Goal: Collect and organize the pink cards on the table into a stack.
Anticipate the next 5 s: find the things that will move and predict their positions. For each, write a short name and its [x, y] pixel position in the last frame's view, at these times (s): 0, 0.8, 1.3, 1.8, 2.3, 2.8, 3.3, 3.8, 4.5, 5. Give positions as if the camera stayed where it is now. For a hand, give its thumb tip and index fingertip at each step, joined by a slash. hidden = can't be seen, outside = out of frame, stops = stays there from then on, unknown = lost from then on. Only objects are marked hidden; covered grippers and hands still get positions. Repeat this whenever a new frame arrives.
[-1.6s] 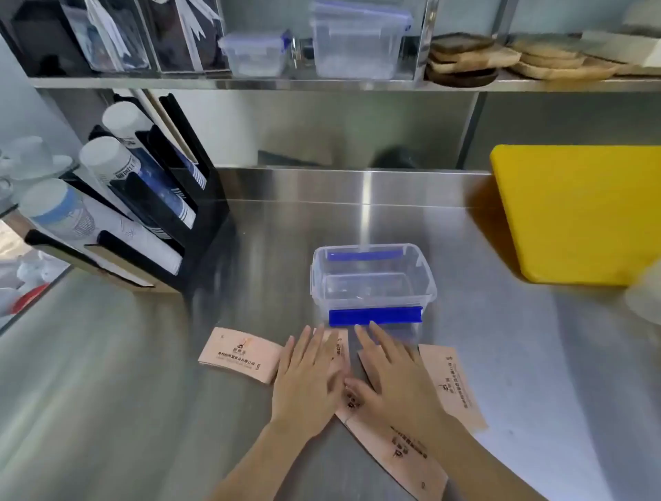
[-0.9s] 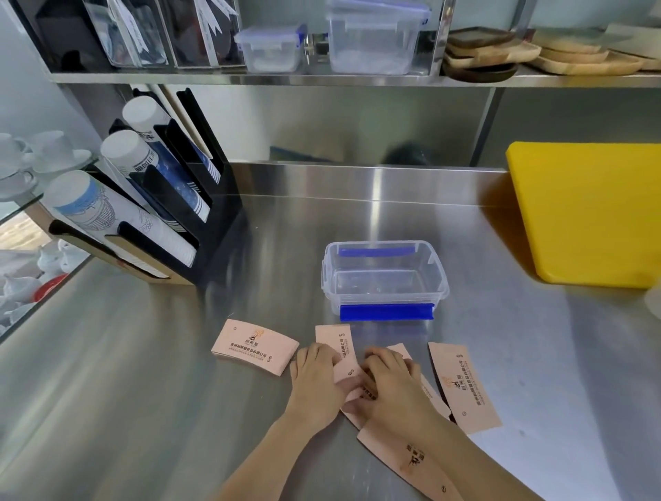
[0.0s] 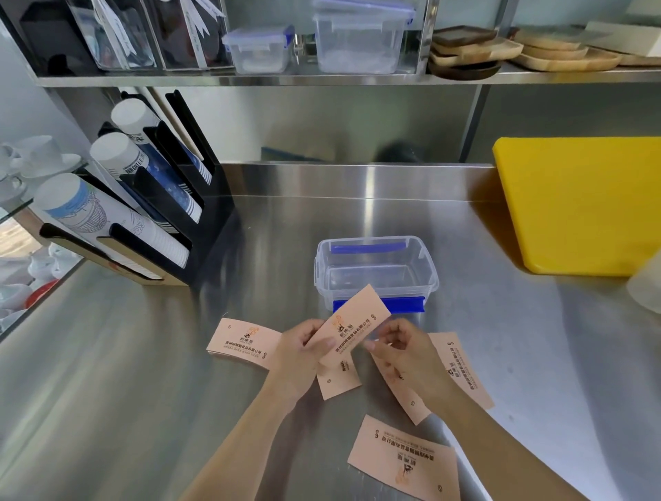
pink card (growing into a bunch): [349, 325] [334, 338] [328, 335] [350, 341] [363, 345] [356, 337] [357, 334] [348, 331] [363, 342] [362, 345]
pink printed card: [402, 388] [396, 370] [361, 342] [358, 331] hidden hidden hidden hidden hidden hidden
pink printed card: [405, 461] [405, 461] [405, 461] [405, 461] [405, 461] [405, 461] [407, 455] [365, 349] [366, 344] hidden
left hand: [336, 338]/[339, 330] [313, 329]/[321, 322] [312, 332]/[322, 323] [343, 339]/[345, 324] [345, 342]/[349, 334] [329, 342]/[333, 338] [330, 340]/[334, 336] [332, 340]/[334, 339] [315, 350]/[343, 338] [337, 354]/[340, 341]
right hand: [363, 341]/[373, 334] [388, 358]/[395, 354] [377, 347]/[386, 326] [376, 333]/[391, 301] [390, 319]/[385, 334] [378, 343]/[387, 334] [400, 457]/[369, 417] [389, 340]/[398, 341] [386, 338]/[394, 333] [387, 340]/[397, 340]

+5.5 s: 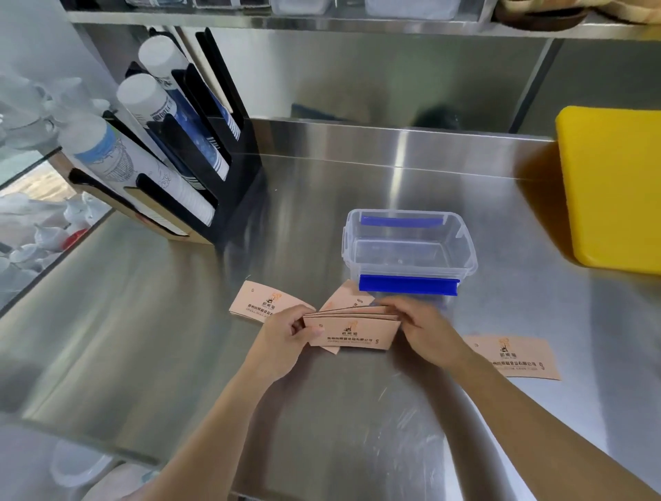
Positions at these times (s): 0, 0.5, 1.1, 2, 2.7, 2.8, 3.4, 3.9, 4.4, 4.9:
pink card (growing into a bunch): [351, 329] [319, 303] [335, 294] [358, 305] [366, 325] [371, 327] [397, 322] [389, 319] [391, 322] [383, 323]
pink printed card: [346, 300] [343, 335] [353, 339] [380, 324] hidden hidden hidden hidden hidden hidden
pink printed card: [511, 356] [511, 356] [511, 356] [511, 356] [511, 356] [511, 356] [498, 355] [459, 331] [394, 329] hidden
left hand: [319, 328]/[327, 322] [284, 311]/[291, 303] [307, 300]/[309, 298] [329, 313]/[333, 313] [344, 330]/[342, 326] [349, 329]/[348, 328] [365, 321]/[366, 323] [363, 321]/[366, 324] [357, 325]/[368, 323] [367, 328]/[366, 323]
right hand: [396, 317]/[373, 305] [370, 320]/[355, 316] [371, 334]/[364, 327] [391, 319]/[401, 318] [380, 316]/[385, 305] [385, 319]/[388, 306] [504, 371]/[497, 335] [466, 331]/[473, 320] [409, 325]/[423, 315] [395, 322]/[401, 307]

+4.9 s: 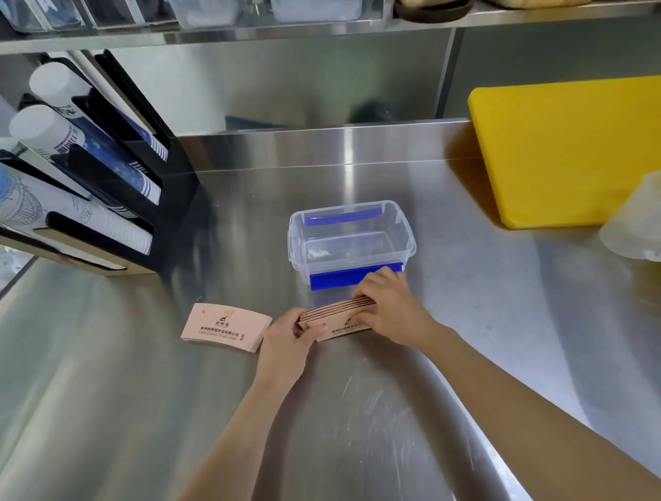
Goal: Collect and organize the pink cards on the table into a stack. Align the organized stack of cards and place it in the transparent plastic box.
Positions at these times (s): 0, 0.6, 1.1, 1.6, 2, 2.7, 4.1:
pink card (growing into a bunch): [338, 318] [342, 316] [327, 315] [237, 311] [226, 318] [232, 324] [261, 319]
small pile of pink cards: [226, 326] [226, 326] [226, 326] [226, 326] [226, 326] [221, 346] hidden
left hand: [324, 326]/[320, 322] [319, 322]/[305, 300] [292, 318]/[291, 309] [204, 305]/[207, 308] [193, 310]/[196, 312] [226, 315]/[213, 323] [218, 298]/[233, 289]
right hand: [350, 315]/[353, 299] [368, 317]/[363, 296] [351, 317]/[352, 304] [256, 317]/[277, 306] [241, 323]/[264, 315] [245, 327]/[268, 325] [291, 284]/[279, 293]

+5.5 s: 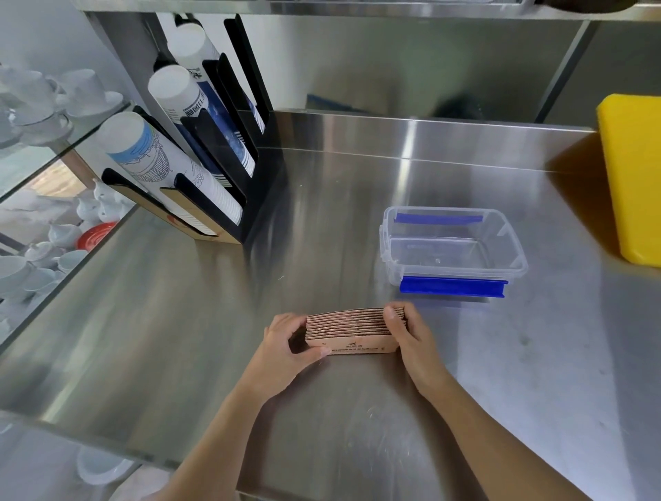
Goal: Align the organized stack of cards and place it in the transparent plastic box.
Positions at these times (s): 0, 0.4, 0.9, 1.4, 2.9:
pink card (growing into a bunch): [352, 332] [352, 330] [351, 323] [422, 247] [446, 247]
left hand: [329, 346]/[325, 329] [328, 348]/[323, 322] [320, 339]/[292, 330] [378, 248]/[350, 267] [413, 242]/[406, 230]
right hand: [382, 309]/[375, 311] [386, 342]/[386, 308] [387, 332]/[402, 314] [464, 252]/[485, 250] [480, 248]/[473, 245]

